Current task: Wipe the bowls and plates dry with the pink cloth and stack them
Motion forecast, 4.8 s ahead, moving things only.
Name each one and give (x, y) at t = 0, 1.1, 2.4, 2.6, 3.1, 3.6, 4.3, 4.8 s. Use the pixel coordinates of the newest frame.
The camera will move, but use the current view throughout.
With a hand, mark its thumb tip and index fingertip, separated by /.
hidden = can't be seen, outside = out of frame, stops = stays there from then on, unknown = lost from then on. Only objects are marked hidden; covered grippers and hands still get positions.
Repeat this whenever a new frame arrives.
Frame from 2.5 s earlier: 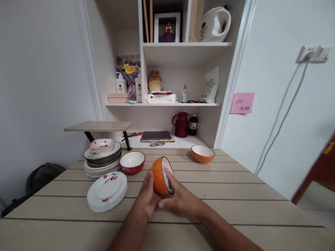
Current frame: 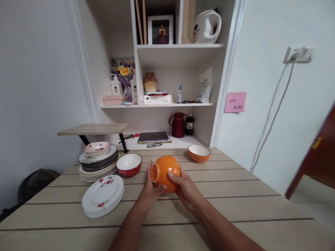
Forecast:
orange bowl: (166, 174) (160, 178) (155, 176) (149, 173) (150, 175) (150, 175) (185, 136) (199, 139)
pink cloth: hidden hidden (171, 168) (174, 170) (171, 172) (177, 174) stops
left hand: (163, 182)/(152, 163) (151, 173)/(147, 162) (143, 168)/(155, 167) (136, 169)/(145, 167) (139, 170)/(148, 166) (137, 171)/(151, 170) (159, 171)/(163, 174) (162, 173)/(164, 174)
right hand: (169, 174)/(167, 164) (163, 182)/(162, 173) (162, 197)/(165, 179) (171, 185)/(172, 167) (169, 172)/(164, 167) (150, 197)/(148, 185) (186, 148)/(187, 149) (197, 146)/(198, 148)

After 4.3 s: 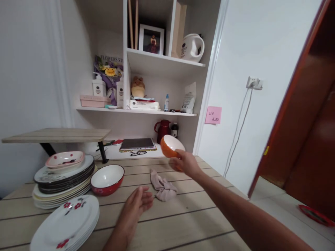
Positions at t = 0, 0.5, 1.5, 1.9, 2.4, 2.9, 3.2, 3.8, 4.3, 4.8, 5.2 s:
orange bowl: (172, 146) (185, 148) (182, 157) stops
pink cloth: (163, 187) (163, 187) (163, 187) (159, 188) (146, 214) (146, 214) (146, 214) (146, 214) (153, 213) (138, 189) (150, 188)
red bowl with white inside: (108, 179) (108, 179) (108, 179) (108, 179) (108, 179) (130, 166) (146, 176) (147, 188) (170, 174) (158, 188) (156, 187)
left hand: (144, 186)/(148, 189) (148, 189)/(150, 189) (153, 192)/(154, 195) (147, 192)/(151, 195) (130, 199)/(134, 191) (127, 189)/(128, 186) (141, 187)/(132, 178) (138, 188)/(138, 183) (159, 215)/(152, 184) (140, 197)/(146, 186) (151, 200)/(149, 186)
right hand: (173, 159)/(174, 161) (183, 156)/(183, 158) (189, 164)/(180, 154) (161, 189)/(157, 176) (131, 166)/(129, 172) (134, 171)/(135, 170) (157, 178)/(156, 168) (159, 197)/(157, 168) (175, 176)/(171, 169) (164, 187)/(162, 172) (159, 183)/(157, 181)

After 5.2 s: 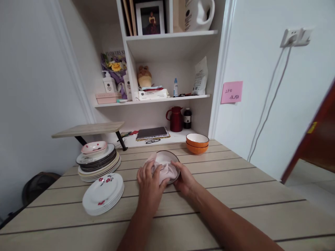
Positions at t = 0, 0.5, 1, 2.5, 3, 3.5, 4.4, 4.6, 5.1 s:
pink cloth: (163, 168) (158, 171) (160, 174) (159, 172) (157, 171) (159, 173) (174, 177) (169, 172) (162, 171)
red bowl with white inside: (167, 167) (162, 173) (161, 173) (161, 173) (161, 173) (161, 173) (174, 174) (170, 171) (159, 170)
left hand: (164, 177)/(161, 166) (174, 194)/(169, 170) (169, 193)/(170, 174) (162, 186)/(169, 175) (161, 186)/(168, 175) (161, 191)/(168, 174) (173, 187)/(181, 182) (171, 184)/(176, 178) (167, 182)/(173, 169)
right hand: (170, 163)/(169, 162) (167, 164)/(169, 159) (166, 164)/(168, 160) (166, 164)/(166, 161) (165, 164)/(165, 159) (165, 166)/(165, 161) (175, 163)/(172, 155) (174, 162)/(171, 152) (167, 161)/(166, 158)

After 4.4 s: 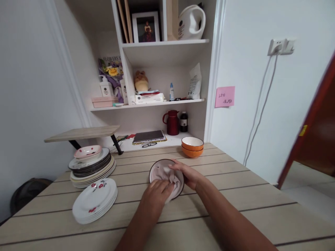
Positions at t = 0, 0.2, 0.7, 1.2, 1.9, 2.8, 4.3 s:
pink cloth: (169, 182) (163, 177) (156, 176) (162, 178) (162, 178) (158, 173) (162, 168)
red bowl with white inside: (166, 178) (163, 175) (153, 174) (163, 176) (157, 175) (155, 173) (162, 169)
left hand: (167, 192)/(175, 186) (164, 189)/(170, 183) (161, 187)/(167, 174) (164, 189)/(170, 184) (168, 190)/(171, 178) (165, 190)/(169, 174) (164, 184)/(174, 175)
right hand: (169, 167)/(167, 159) (168, 166)/(165, 156) (161, 166)/(161, 163) (169, 163)/(165, 156) (163, 167)/(161, 160) (163, 166)/(160, 166) (170, 165)/(166, 157)

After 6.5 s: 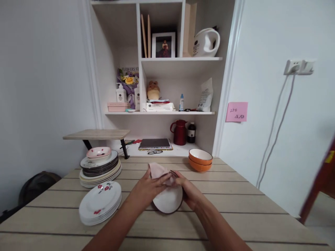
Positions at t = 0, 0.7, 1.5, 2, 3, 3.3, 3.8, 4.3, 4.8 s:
pink cloth: (160, 173) (168, 162) (161, 178) (165, 188) (162, 181) (165, 187) (163, 184) (168, 188) (170, 185)
red bowl with white inside: (167, 194) (169, 180) (160, 186) (166, 189) (164, 188) (165, 190) (165, 189) (165, 190) (169, 193)
left hand: (160, 189)/(171, 188) (149, 177)/(155, 166) (146, 179)/(160, 173) (153, 181)/(168, 183) (155, 180)/(169, 181) (156, 181)/(171, 182) (155, 180)/(170, 182) (155, 180)/(172, 184) (157, 180)/(175, 188)
right hand: (173, 186)/(166, 174) (176, 173)/(171, 169) (165, 188)/(162, 171) (164, 196)/(161, 192) (163, 188)/(162, 186) (169, 193)/(164, 191) (167, 194)/(160, 181) (170, 194)/(171, 189) (174, 180)/(169, 176)

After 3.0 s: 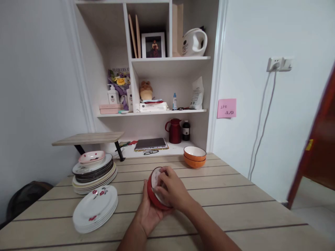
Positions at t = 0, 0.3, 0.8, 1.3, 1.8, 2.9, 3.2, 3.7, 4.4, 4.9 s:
pink cloth: (158, 181) (161, 188) (159, 184) (164, 188) (166, 185) (165, 198) (159, 191) (163, 183) (165, 176) (161, 191)
red bowl with white inside: (160, 188) (161, 190) (161, 189) (162, 190) (165, 193) (163, 193) (163, 193) (166, 193) (168, 196) (164, 194)
left hand: (151, 181)/(165, 181) (152, 182)/(167, 182) (151, 181)/(166, 181) (151, 181)/(168, 184) (153, 181)/(171, 187) (153, 182)/(170, 190) (153, 182)/(170, 189) (154, 182)/(170, 188) (156, 184)/(172, 190) (154, 183)/(170, 191)
right hand: (159, 188)/(158, 186) (165, 193)/(161, 191) (164, 194)/(156, 181) (167, 194)/(167, 189) (170, 179)/(165, 176) (169, 200)/(163, 199) (164, 204)/(153, 193) (167, 182)/(164, 181) (167, 182)/(165, 177) (163, 200)/(157, 197)

